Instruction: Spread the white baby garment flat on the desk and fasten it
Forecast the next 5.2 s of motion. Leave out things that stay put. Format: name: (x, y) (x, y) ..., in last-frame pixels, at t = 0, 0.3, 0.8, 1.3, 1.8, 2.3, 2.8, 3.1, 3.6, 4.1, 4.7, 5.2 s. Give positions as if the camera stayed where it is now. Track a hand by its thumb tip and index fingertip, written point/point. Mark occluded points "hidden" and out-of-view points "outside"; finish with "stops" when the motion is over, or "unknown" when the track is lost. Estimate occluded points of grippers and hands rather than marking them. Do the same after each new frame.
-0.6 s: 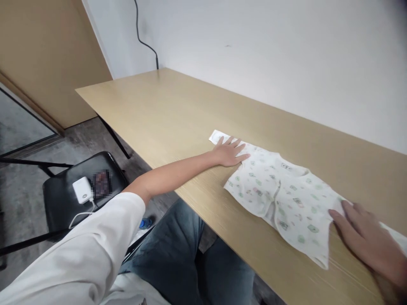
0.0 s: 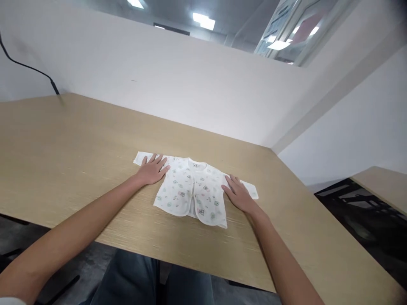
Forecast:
left hand: (169, 166)/(167, 159) (168, 166)/(166, 159) (167, 166)/(166, 159) (166, 164)/(165, 159) (186, 161)/(186, 163) (191, 171)/(192, 172) (192, 171)/(193, 173) (191, 171)/(191, 172) (192, 171)/(193, 172) (193, 170)/(191, 170) (194, 171)/(191, 171) (191, 172)/(190, 174)
right hand: (223, 185)/(225, 177) (223, 185)/(225, 177) (223, 185)/(225, 176) (224, 183)/(225, 176) (212, 170)/(208, 168) (199, 171)/(197, 173) (198, 172)/(197, 172) (198, 172)/(197, 174) (196, 172)/(197, 174) (193, 172)/(196, 172) (195, 172)/(197, 173) (196, 173)/(197, 174)

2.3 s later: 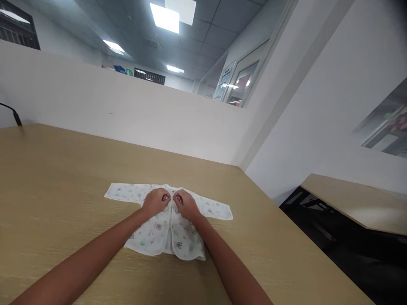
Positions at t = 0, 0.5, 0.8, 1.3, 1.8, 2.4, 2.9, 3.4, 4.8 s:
left hand: (169, 198)/(170, 199) (170, 198)/(171, 200) (169, 198)/(170, 200) (169, 198)/(171, 199) (171, 197)/(169, 197) (171, 198)/(169, 199) (169, 199)/(168, 202) (169, 202)/(168, 203) (167, 208)/(169, 209)
right hand: (177, 198)/(175, 199) (176, 198)/(175, 199) (176, 199)/(175, 200) (174, 199)/(175, 200) (171, 199)/(174, 198) (173, 199)/(175, 200) (174, 200)/(175, 201) (174, 201)/(175, 204) (178, 208)/(173, 203)

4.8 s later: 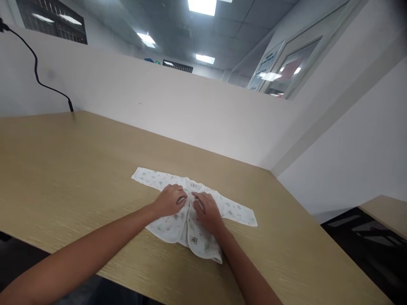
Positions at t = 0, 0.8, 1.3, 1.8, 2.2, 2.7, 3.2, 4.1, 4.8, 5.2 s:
right hand: (196, 202)/(191, 196) (193, 207)/(191, 208) (189, 207)/(191, 209) (194, 205)/(193, 209) (194, 208)/(192, 209) stops

